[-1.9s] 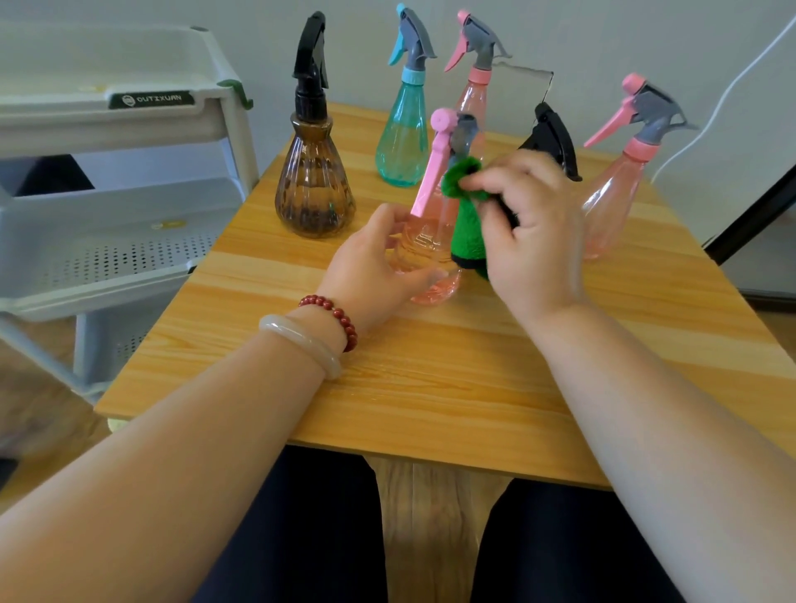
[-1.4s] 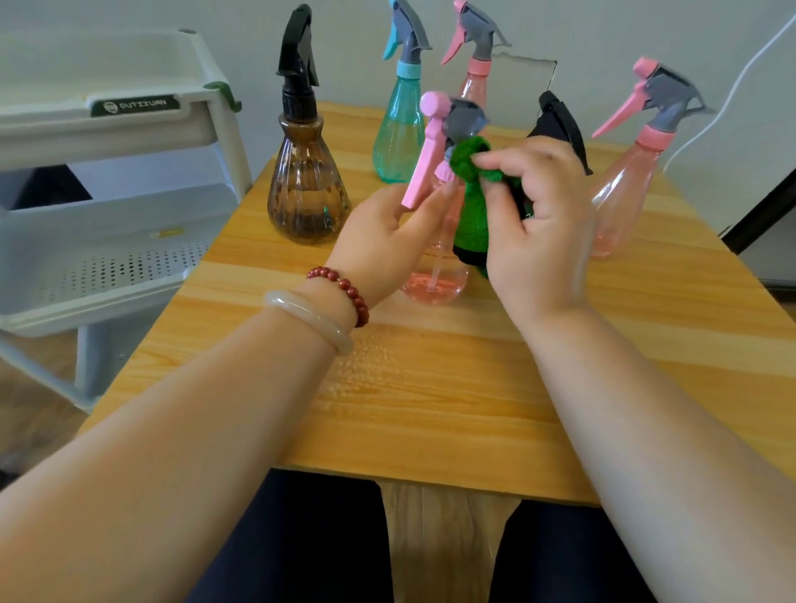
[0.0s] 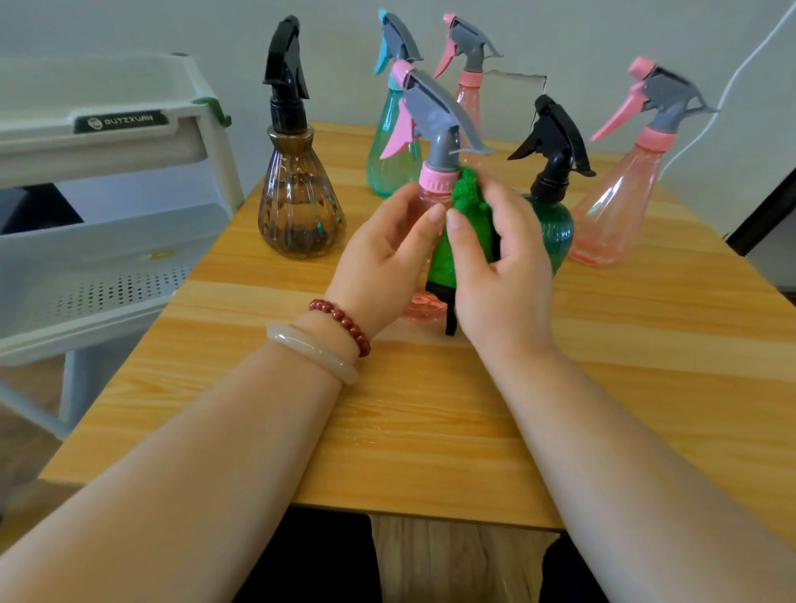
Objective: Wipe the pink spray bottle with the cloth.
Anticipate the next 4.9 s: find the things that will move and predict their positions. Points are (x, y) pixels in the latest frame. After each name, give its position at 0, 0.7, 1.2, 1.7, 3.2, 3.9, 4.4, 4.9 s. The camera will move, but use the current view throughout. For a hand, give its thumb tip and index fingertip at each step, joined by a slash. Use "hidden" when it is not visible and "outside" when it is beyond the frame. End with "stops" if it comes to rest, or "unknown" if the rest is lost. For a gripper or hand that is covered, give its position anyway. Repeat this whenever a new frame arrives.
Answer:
green cloth with black trim: (458, 236) (451, 248) (445, 251) (458, 233) (454, 234) (444, 242) (454, 254) (450, 271)
left hand: (436, 210)/(442, 186) (442, 212)/(433, 185) (434, 204)/(428, 183) (428, 198)/(432, 173) (443, 212)/(435, 177) (431, 207)/(426, 185) (431, 212)/(427, 186) (435, 202)/(447, 193)
right hand: (458, 209)/(469, 172) (466, 218)/(467, 184) (462, 227)/(475, 181) (475, 204)/(478, 171) (463, 216)/(465, 168) (456, 218)/(457, 173) (455, 225)/(454, 192) (455, 231)/(454, 207)

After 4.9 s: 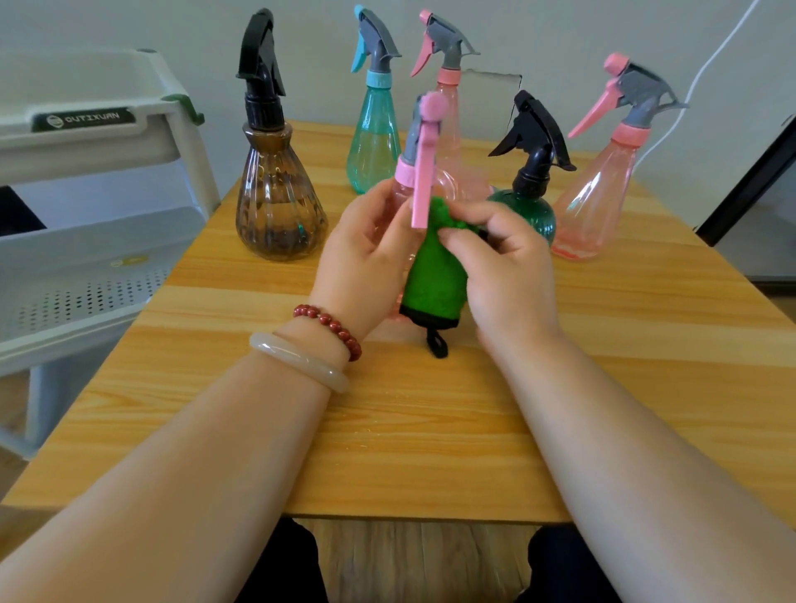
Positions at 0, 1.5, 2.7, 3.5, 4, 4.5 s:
pink spray bottle with gray head: (409, 211) (413, 216) (400, 215) (385, 212) (375, 208) (403, 185)
green cloth with black trim: (437, 267) (428, 256) (433, 277) (432, 252) (440, 241) (457, 221)
left hand: (419, 198)/(430, 188) (416, 212)/(425, 198) (432, 227)/(413, 205) (387, 177)/(406, 194) (373, 161)/(380, 191) (419, 188)/(390, 159)
right hand: (440, 227)/(438, 203) (438, 230)/(440, 193) (448, 246)/(439, 211) (443, 230)/(433, 197) (382, 262)/(414, 190) (422, 230)/(442, 172)

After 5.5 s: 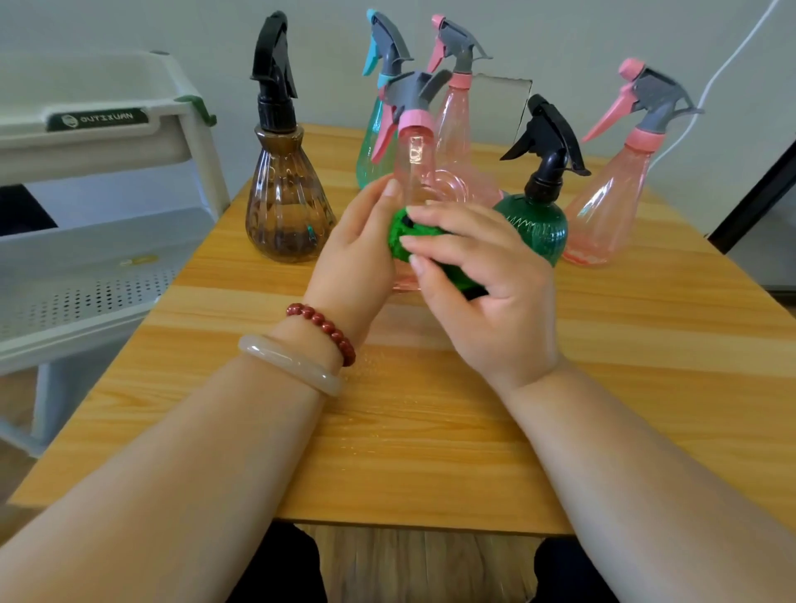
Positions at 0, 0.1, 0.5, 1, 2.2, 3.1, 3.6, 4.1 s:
pink spray bottle with gray head: (417, 190) (422, 183) (416, 187) (411, 190) (444, 206) (469, 207) (463, 208) (444, 182)
green cloth with black trim: (417, 240) (433, 216) (412, 237) (405, 238) (481, 208) (501, 197) (495, 203) (493, 210)
left hand: (400, 182)/(416, 174) (412, 186)/(423, 175) (406, 180)/(414, 169) (402, 185)/(416, 178) (445, 191)/(442, 166) (443, 203)/(450, 182) (437, 198)/(449, 181) (413, 197)/(419, 171)
right hand: (428, 245)/(415, 228) (447, 224)/(439, 196) (429, 243)/(420, 223) (429, 244)/(414, 224) (470, 217)/(469, 179) (496, 211)/(504, 168) (484, 216)/(488, 176) (463, 211)/(480, 159)

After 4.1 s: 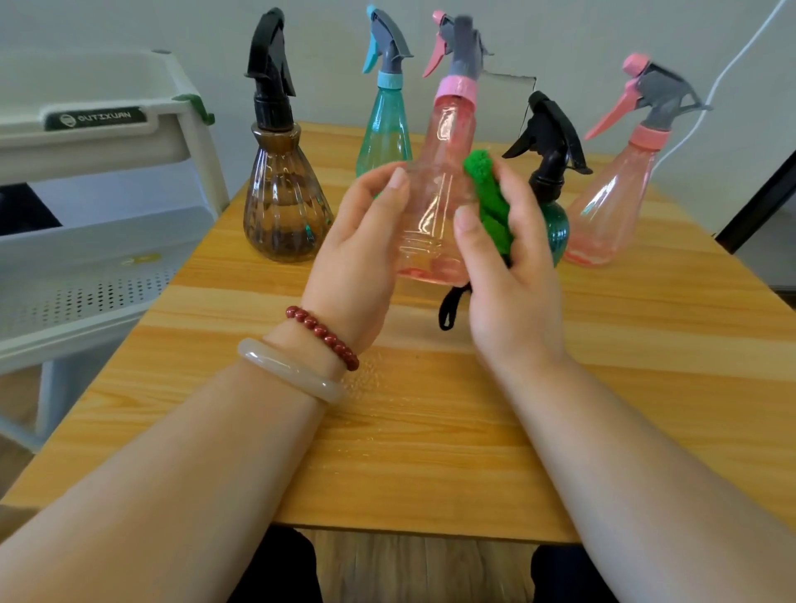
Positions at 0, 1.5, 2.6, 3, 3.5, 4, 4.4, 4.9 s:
pink spray bottle with gray head: (440, 180) (429, 172) (435, 167) (436, 164) (432, 190) (430, 186) (419, 214) (421, 205)
green cloth with black trim: (490, 209) (415, 211) (433, 209) (427, 207) (451, 196) (474, 217) (466, 218) (453, 200)
left hand: (409, 197)/(416, 170) (403, 199)/(398, 159) (399, 187)/(410, 169) (403, 193)/(406, 167) (401, 193)/(416, 174) (391, 188)/(429, 190) (415, 191)/(421, 152) (419, 197)/(427, 164)
right hand: (460, 211)/(478, 157) (436, 233)/(414, 203) (442, 226)/(430, 177) (441, 226)/(425, 177) (462, 215)/(451, 162) (404, 243)/(460, 158) (432, 227)/(453, 166) (450, 215)/(440, 170)

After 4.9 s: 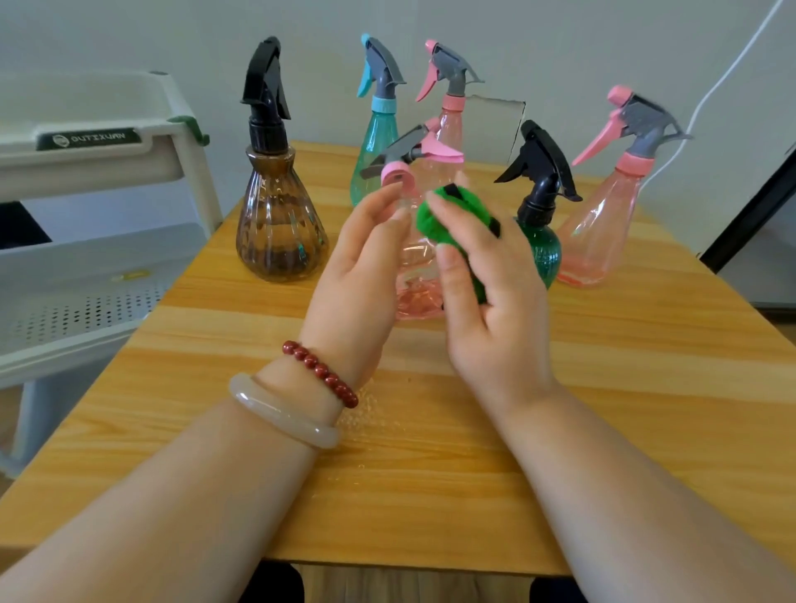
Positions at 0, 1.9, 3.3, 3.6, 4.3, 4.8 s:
pink spray bottle with gray head: (413, 230) (413, 202) hidden (424, 199) (417, 193) (417, 200)
green cloth with black trim: (444, 226) (476, 230) hidden (477, 241) (469, 233) (452, 225)
left hand: (411, 223)/(419, 190) (399, 191)/(396, 158) unknown
right hand: (441, 242)/(431, 197) (491, 227)/(479, 183) unknown

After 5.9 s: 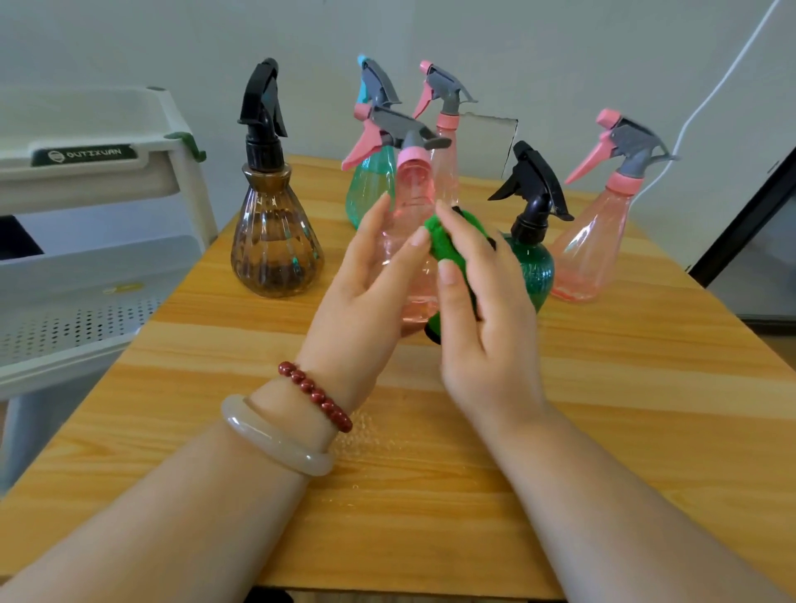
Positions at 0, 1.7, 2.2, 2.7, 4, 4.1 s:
pink spray bottle with gray head: (412, 220) (430, 215) (426, 218) (433, 266) (388, 327) (389, 327)
green cloth with black trim: (448, 249) (489, 251) (487, 258) (504, 241) (450, 289) (446, 294)
left hand: (420, 228)/(399, 186) (397, 233)/(397, 184) unknown
right hand: (446, 258)/(443, 204) (474, 241)/(484, 190) (411, 265)/(474, 189) (478, 239)/(475, 209) (439, 277)/(439, 247) (434, 278)/(427, 262)

